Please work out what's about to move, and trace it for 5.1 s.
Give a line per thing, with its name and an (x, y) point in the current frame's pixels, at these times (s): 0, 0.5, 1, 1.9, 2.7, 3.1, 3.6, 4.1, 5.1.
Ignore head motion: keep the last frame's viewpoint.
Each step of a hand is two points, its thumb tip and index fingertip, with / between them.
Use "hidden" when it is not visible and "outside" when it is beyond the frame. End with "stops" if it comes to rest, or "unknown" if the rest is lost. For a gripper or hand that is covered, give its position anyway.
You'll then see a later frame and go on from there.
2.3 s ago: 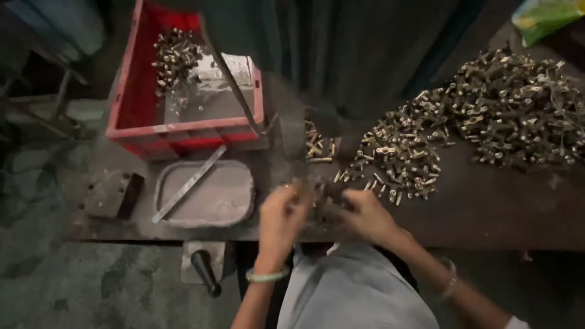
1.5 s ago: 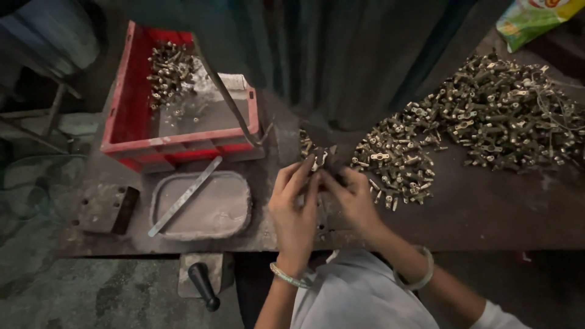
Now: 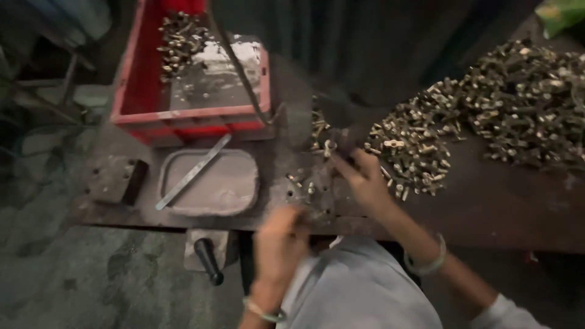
dark holder block: (342, 148) (339, 150) (338, 148) (340, 151) (342, 151) (341, 153) (340, 156) (340, 182) (333, 173)
brass valve body: hidden hidden (278, 210) hidden (305, 198) (303, 206) (287, 173) (325, 178) (321, 172)
left hand: (301, 226)/(301, 213) (239, 200)/(241, 190) (282, 217)/(280, 211) (300, 191)/(290, 166) (303, 205)/(295, 189) (301, 212)/(293, 196) (287, 183)/(274, 161) (305, 186)/(295, 165) (300, 296)/(301, 285)
right hand: (336, 160)/(332, 159) (332, 163)/(327, 166) (331, 160)/(326, 159) (332, 165)/(326, 163) (335, 166)/(332, 160) (333, 168)/(331, 162) (334, 170)/(327, 166) (336, 193)/(335, 187) (323, 185)/(321, 175)

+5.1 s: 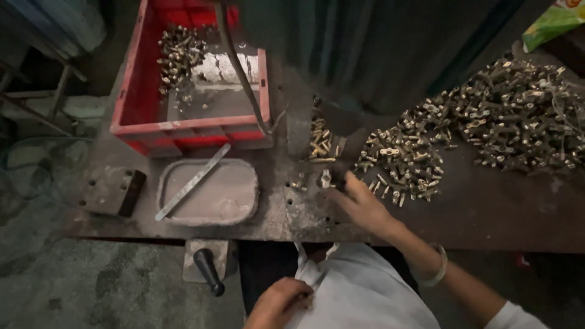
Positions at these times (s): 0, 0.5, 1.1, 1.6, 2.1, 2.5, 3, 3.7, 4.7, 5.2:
dark holder block: (338, 180) (346, 160) (342, 162) (348, 154) (340, 157) (345, 157) (346, 158) (345, 155) (344, 160) (347, 156)
brass valve body: (326, 179) (332, 160) (330, 157) (333, 159) (326, 157) (333, 155) stops
brass valve body: hidden hidden hidden (336, 214) (286, 211) (240, 209) (239, 206) (305, 229) (302, 224) (300, 221)
left hand: (307, 304)/(307, 292) (297, 286)/(301, 278) (355, 220)/(353, 199) (335, 225)/(328, 217) (354, 202)/(351, 210) (246, 209)/(246, 200) (241, 206)/(243, 195) (311, 232)/(305, 226) (311, 198)/(305, 182) (308, 226)/(299, 215)
right hand: (328, 192)/(326, 182) (338, 174)/(331, 169) (329, 169)/(326, 169) (343, 170)/(336, 168) (335, 171)/(335, 166) (339, 168)/(334, 164) (337, 171)/(330, 165) (336, 168)/(330, 165) (335, 170)/(330, 168) (337, 169)/(332, 169)

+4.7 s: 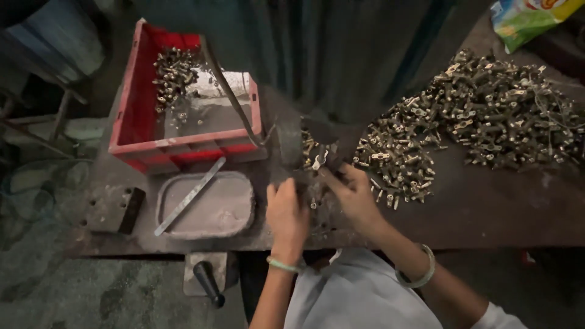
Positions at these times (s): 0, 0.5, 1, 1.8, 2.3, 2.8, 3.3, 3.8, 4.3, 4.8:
dark holder block: (331, 162) (334, 158) (328, 185) (315, 196) (333, 166) (335, 165) (327, 154) (335, 164) (323, 159) (327, 163)
brass valve body: (294, 227) (292, 225) hidden hidden (320, 158) (319, 169) (312, 161) (322, 165) (310, 158) (313, 164)
left hand: (302, 202)/(295, 186) (300, 230)/(291, 219) (309, 196)/(314, 175) (273, 200)/(269, 185) (309, 169)/(297, 152) (377, 171)/(384, 156) (335, 201)/(337, 184) (332, 238)/(330, 228) (232, 213)/(230, 205) (236, 215)/(234, 207)
right hand: (323, 172)/(319, 171) (325, 171)/(320, 172) (324, 196)/(321, 194) (323, 213)/(322, 206) (322, 177)/(318, 178) (326, 179)/(320, 170) (323, 169)/(317, 169) (327, 177)/(323, 178) (317, 169)/(310, 168) (317, 175)/(312, 176)

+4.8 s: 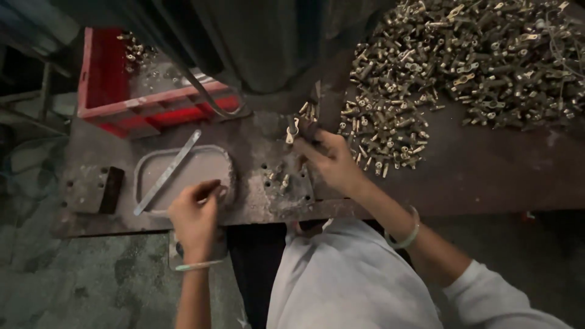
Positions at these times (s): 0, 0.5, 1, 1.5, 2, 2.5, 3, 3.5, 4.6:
dark holder block: (307, 130) (304, 127) (307, 126) (308, 126) (306, 123) (307, 125) (309, 137) (311, 193) (314, 139)
brass valve body: (218, 192) (271, 202) (279, 191) (275, 184) (271, 176) (275, 184) hidden hidden (298, 133)
left hand: (217, 190)/(215, 182) (270, 208)/(265, 202) (289, 193)/(279, 186) (278, 179)/(277, 160) (276, 186)/(268, 169) (274, 192)/(265, 176) (267, 159)/(254, 137) (290, 196)/(288, 187) (296, 145)/(287, 127)
right hand: (297, 143)/(293, 145) (295, 142)/(291, 140) (298, 140)/(294, 137) (298, 141)/(292, 136) (297, 139)/(293, 129) (300, 139)/(295, 138) (304, 150)/(298, 147) (308, 214)/(308, 203) (305, 151)/(300, 145)

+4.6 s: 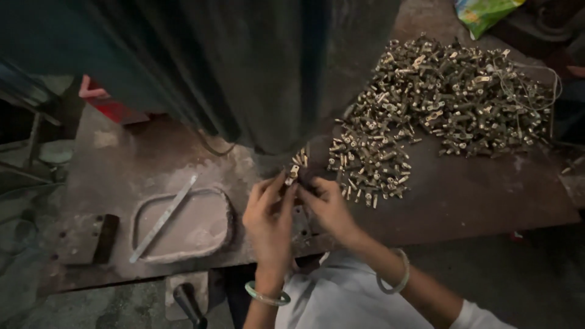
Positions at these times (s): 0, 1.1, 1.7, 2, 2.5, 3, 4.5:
dark holder block: (307, 180) (302, 167) (275, 164) (273, 169) (270, 171) (276, 170) (276, 162)
brass valve body: hidden (333, 231) (320, 245) (317, 240) hidden hidden (279, 247)
left hand: (293, 188)/(283, 173) (330, 234)/(333, 222) (320, 249)/(323, 241) (316, 245)/(317, 235) (288, 236)/(290, 217) (328, 227)/(327, 220) (282, 254)/(274, 249)
right hand: (299, 191)/(294, 186) (295, 181)/(288, 172) (267, 186)/(274, 176) (265, 183)/(265, 176) (267, 194)/(273, 187) (264, 180)/(279, 188) (266, 167)/(279, 179)

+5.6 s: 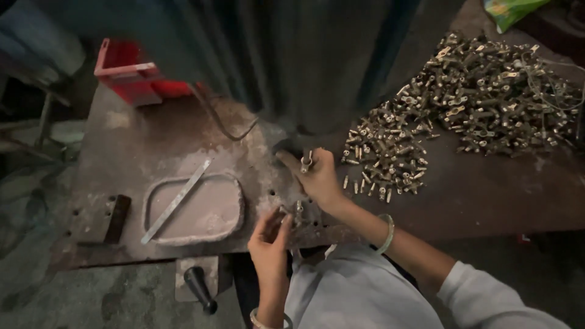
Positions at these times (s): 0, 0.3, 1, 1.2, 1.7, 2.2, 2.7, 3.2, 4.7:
dark holder block: (291, 151) (289, 154) (306, 175) (312, 183) (354, 197) (372, 200) (374, 212) (376, 220) (346, 206)
brass valve body: (306, 163) (306, 162) (324, 175) (328, 190) (371, 208) (404, 216) (409, 231) (405, 241) (362, 230)
brass valve body: (283, 213) (260, 182) (296, 198) (305, 202) (326, 211) (346, 229) (348, 239) (349, 247) hidden
left hand: (290, 219)/(283, 208) (270, 199)/(248, 177) (283, 208)/(282, 191) (294, 198)/(290, 181) (319, 218)/(323, 209) (333, 233)/(339, 220) (341, 249)/(338, 236) (347, 261)/(340, 247) (345, 248)/(341, 235)
right hand: (281, 157)/(296, 177) (281, 164)/(291, 175) (301, 178)/(303, 171) (306, 191)/(306, 184) (342, 209)/(345, 206) (367, 217)/(364, 214) (365, 237)/(354, 223) (359, 242)/(356, 222) (331, 216)/(331, 207)

